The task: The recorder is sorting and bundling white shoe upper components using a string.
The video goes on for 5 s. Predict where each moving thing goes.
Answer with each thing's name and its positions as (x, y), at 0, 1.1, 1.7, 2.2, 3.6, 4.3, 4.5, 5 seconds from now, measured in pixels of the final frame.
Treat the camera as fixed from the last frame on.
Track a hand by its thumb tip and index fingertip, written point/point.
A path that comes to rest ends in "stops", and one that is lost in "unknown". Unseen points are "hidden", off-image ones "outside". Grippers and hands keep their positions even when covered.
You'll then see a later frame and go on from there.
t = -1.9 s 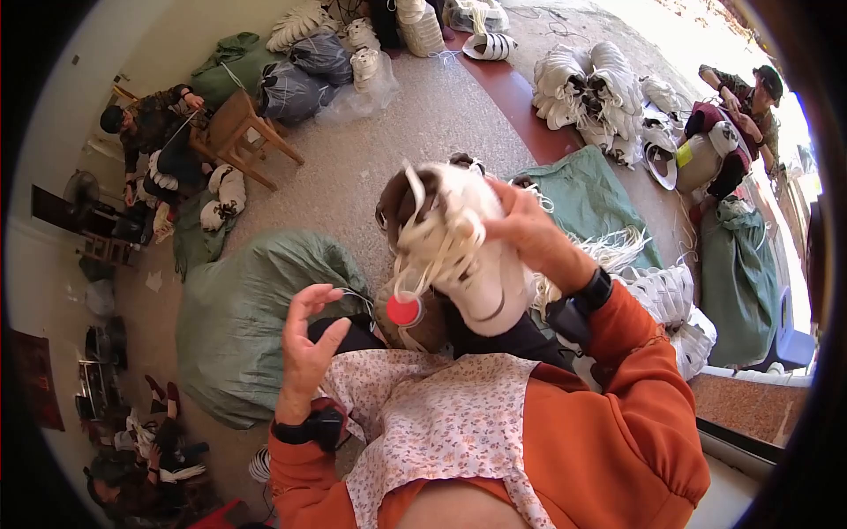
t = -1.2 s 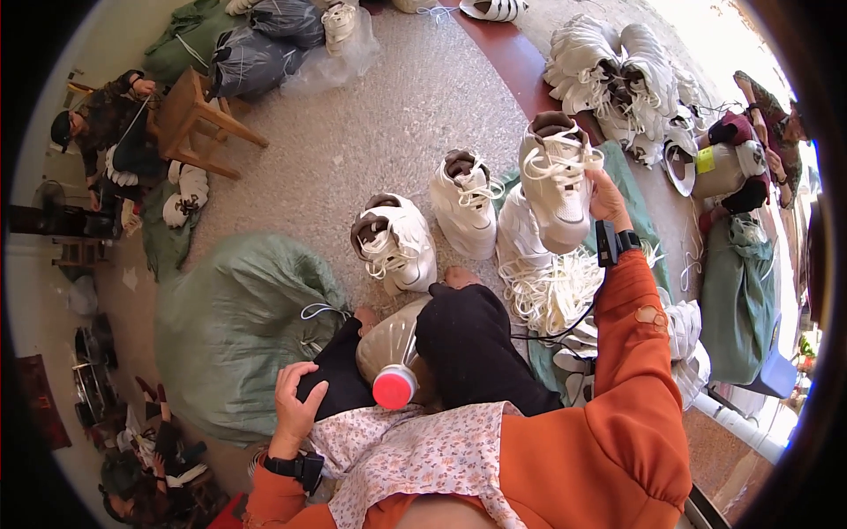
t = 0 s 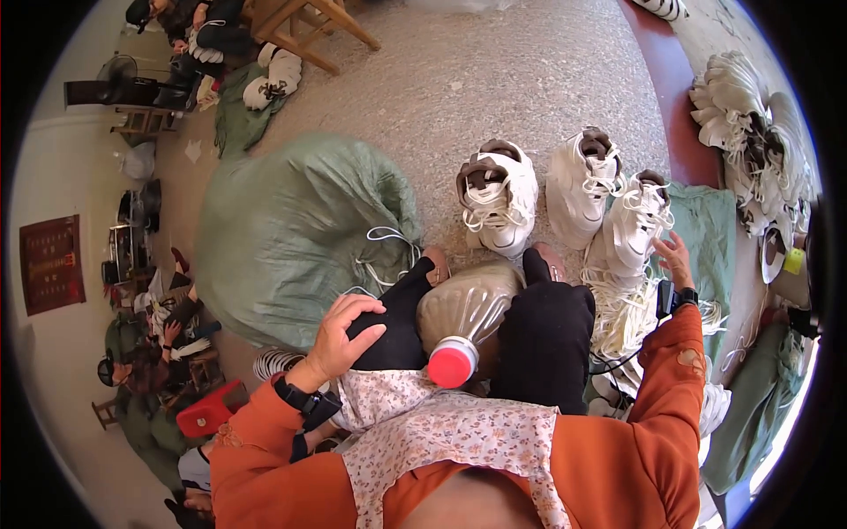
white string: (385, 241) (385, 241) (394, 241) (386, 222) (474, 199) (489, 250) (480, 250) (463, 242)
left hand: (382, 328)/(379, 311) (384, 245)/(375, 228) (400, 236)/(400, 236) (449, 215)/(455, 222) (374, 199)/(380, 213) (393, 278)/(391, 289) (392, 275)/(392, 287) (409, 267)/(413, 275)
right hand: (658, 240)/(671, 233) (550, 156)/(553, 156) (524, 160)/(527, 154) (448, 220)/(439, 210) (570, 235)/(569, 249) (569, 248)/(566, 254) (573, 254)/(571, 256) (564, 268)/(567, 266)

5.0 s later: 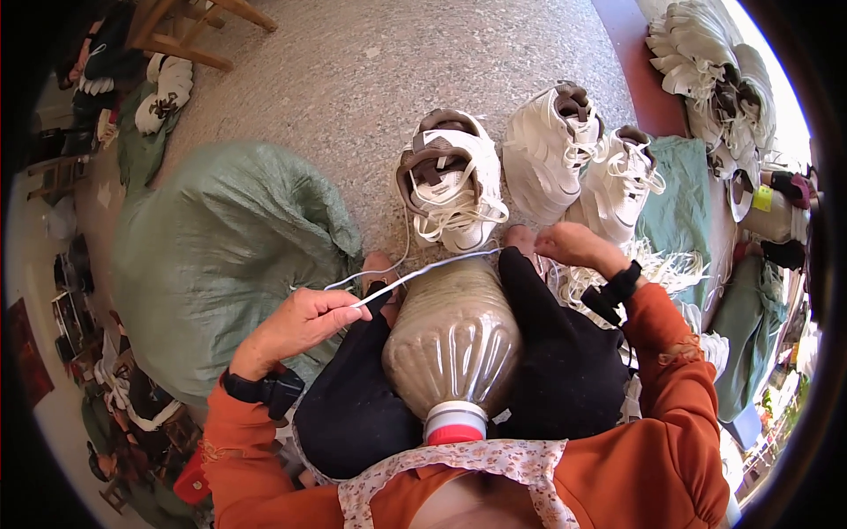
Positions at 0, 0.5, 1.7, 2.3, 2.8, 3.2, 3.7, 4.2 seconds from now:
white string: (423, 270) (396, 248) (524, 147) (446, 141) (462, 171) (506, 188) (509, 201) (522, 194)
stack of white shoe uppers: (450, 181) (450, 181) (451, 180) (404, 196) (384, 190) (379, 186) (363, 209) (357, 209)
left hand: (355, 312)/(362, 319) (246, 315)/(260, 321) (447, 211)/(447, 171) (348, 175)/(355, 165) (349, 183)/(320, 162) (394, 225)/(358, 165) (353, 262)/(345, 227) (347, 262)/(339, 236)
right hand: (538, 253)/(539, 249) (562, 244)/(547, 256) (511, 120)/(501, 129) (447, 148)/(446, 155) (461, 173)/(460, 184) (433, 182)/(434, 197) (399, 222)/(398, 229) (564, 187)/(547, 199)

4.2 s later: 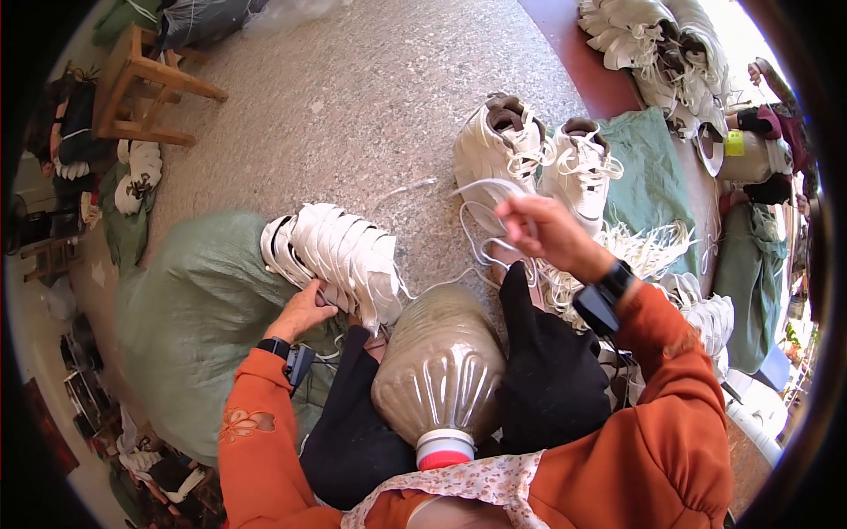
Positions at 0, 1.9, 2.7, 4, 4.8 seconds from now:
white laced shoe upper: (581, 165) (581, 165) (581, 165) (581, 165) (615, 129)
white string: (476, 218) (479, 244) (471, 175) (553, 286) (577, 273)
stack of white shoe uppers: (335, 259) (493, 204) stops
stack of white shoe uppers: (499, 152) (441, 186) (437, 180) (509, 163) (509, 163)
stack of white shoe uppers: (576, 189) (576, 189) (576, 189) (576, 189) (606, 172)
left hand: (334, 311)/(323, 287) (378, 202)/(358, 188) (441, 230)/(404, 181) (537, 167)/(517, 110) (568, 203)/(568, 173)
right hand: (519, 201)/(504, 217) (511, 157)/(507, 167) (446, 211)/(454, 221) (623, 222)/(612, 236) (625, 201)/(614, 202)

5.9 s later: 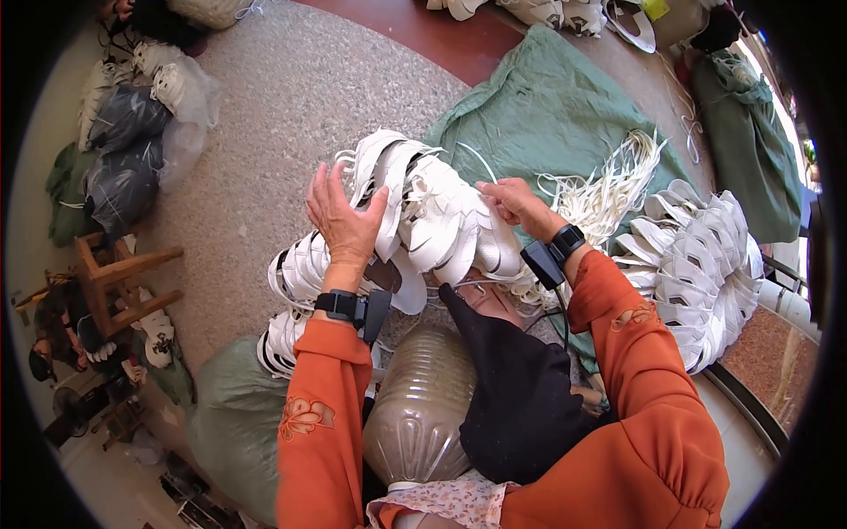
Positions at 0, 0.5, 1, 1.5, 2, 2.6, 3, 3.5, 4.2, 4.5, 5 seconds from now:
white laced shoe upper: (368, 172) (369, 191) (382, 258) (406, 270) (416, 272) hidden hidden hidden hidden hidden hidden
white string: (483, 163) (473, 189) (477, 222) (511, 217) (525, 212) (412, 230) (410, 227) (426, 225) (415, 246) (443, 325) (457, 354)
stack of white shoe uppers: (430, 212) (428, 220) (443, 264) (480, 274) (492, 271) (385, 262) (389, 263) (392, 268) (387, 267) (399, 266) (402, 266)
left hand: (381, 192)/(345, 168) (382, 235)/(363, 207) (412, 312)/(401, 276) (430, 336)/(436, 298) (440, 332)/(449, 294) (358, 314)/(349, 288) (391, 246)/(375, 221) (359, 283)/(351, 249) (374, 285)/(347, 257) (372, 286)/(353, 259) (367, 288)/(353, 257)
right hand: (485, 181)/(488, 195) (469, 205)/(459, 209) (471, 246)/(462, 250) (516, 245)/(508, 253) (523, 234)/(516, 244) (407, 258)/(406, 262) (411, 250)/(408, 258) (425, 236)/(419, 251) (429, 234)/(416, 225) (443, 431)/(395, 443) (510, 517)/outside

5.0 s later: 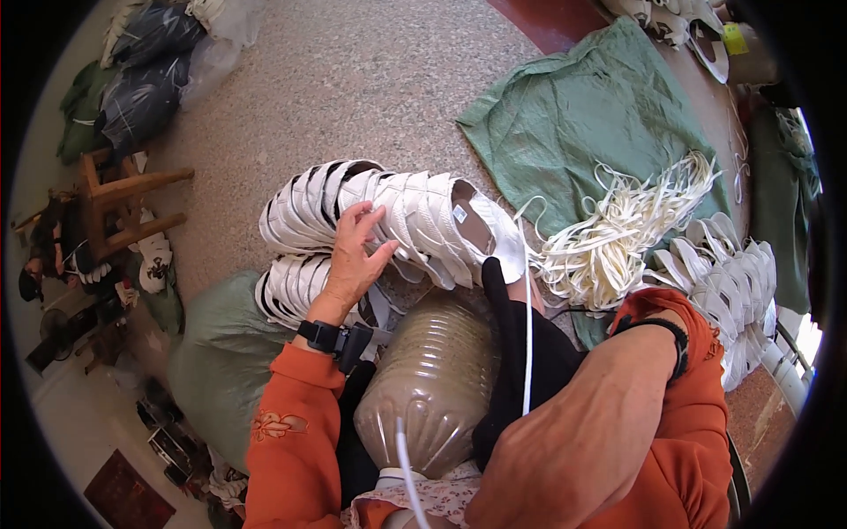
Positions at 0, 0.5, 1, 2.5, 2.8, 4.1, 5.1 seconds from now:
white string: (528, 357) (541, 192) (524, 199) (540, 201) (541, 207) stops
stack of white shoe uppers: (437, 227) (429, 222) (423, 216) (460, 227) (463, 241) (465, 239) (465, 228)
left hand: (393, 245)/(384, 207) (358, 201)/(342, 195) (353, 199)/(364, 197) (424, 233)/(425, 207) (423, 263)/(430, 237) (428, 266)/(441, 238) (441, 242)/(446, 218)
right hand: outside (539, 148)/(535, 138) (463, 191)/(460, 190) (498, 211)/(485, 208) (501, 228)/(482, 226) (495, 231)/(477, 232) (499, 213)/(480, 214)

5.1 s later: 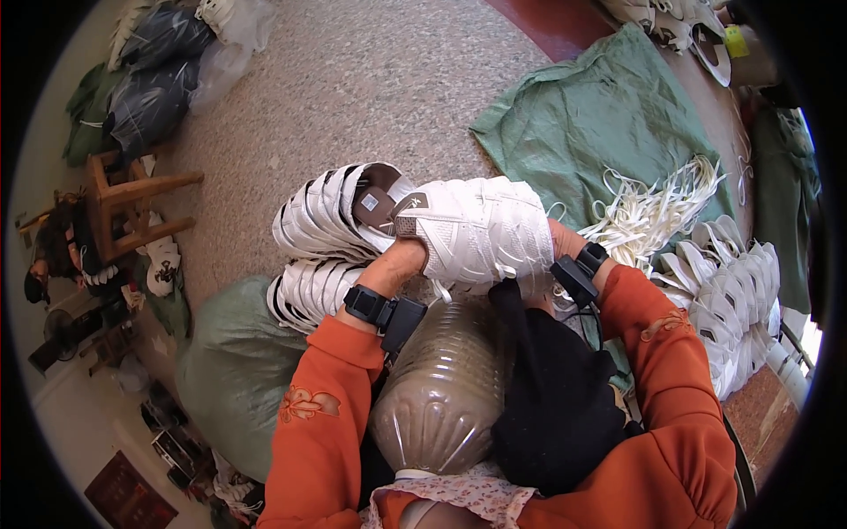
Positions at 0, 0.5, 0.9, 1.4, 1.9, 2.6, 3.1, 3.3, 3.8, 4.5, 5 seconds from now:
white string: (556, 212) hidden hidden hidden (373, 169) (355, 233) (460, 271) (462, 268) (454, 269) (447, 280) (447, 278)
stack of white shoe uppers: (337, 212) (337, 212) (337, 212) (337, 212) (337, 212) (337, 212) (330, 220) (330, 218) (335, 223) (357, 221) (375, 217)
stack of white shoe uppers: (476, 233) (477, 214) (446, 205) (459, 207) (484, 198) (420, 183) stops
left hand: (455, 246)/(459, 223) (448, 214)/(452, 206) (412, 200)/(423, 194) (432, 173)/(433, 168) (323, 187)/(334, 186) (351, 237)/(367, 245) (345, 209)/(347, 195) (360, 214)/(359, 198) (329, 206)/(319, 193) (339, 198)/(335, 192) (340, 218)/(346, 209)
right hand: (511, 217)/(493, 219) (516, 179)/(498, 188) (492, 179)/(469, 183) (477, 155)/(473, 119) (433, 166)/(433, 121) (360, 233)/(370, 230) (404, 201)/(414, 203) (380, 182)/(382, 188) (368, 179)/(360, 185) (379, 185)/(373, 195) (387, 193)/(381, 203)

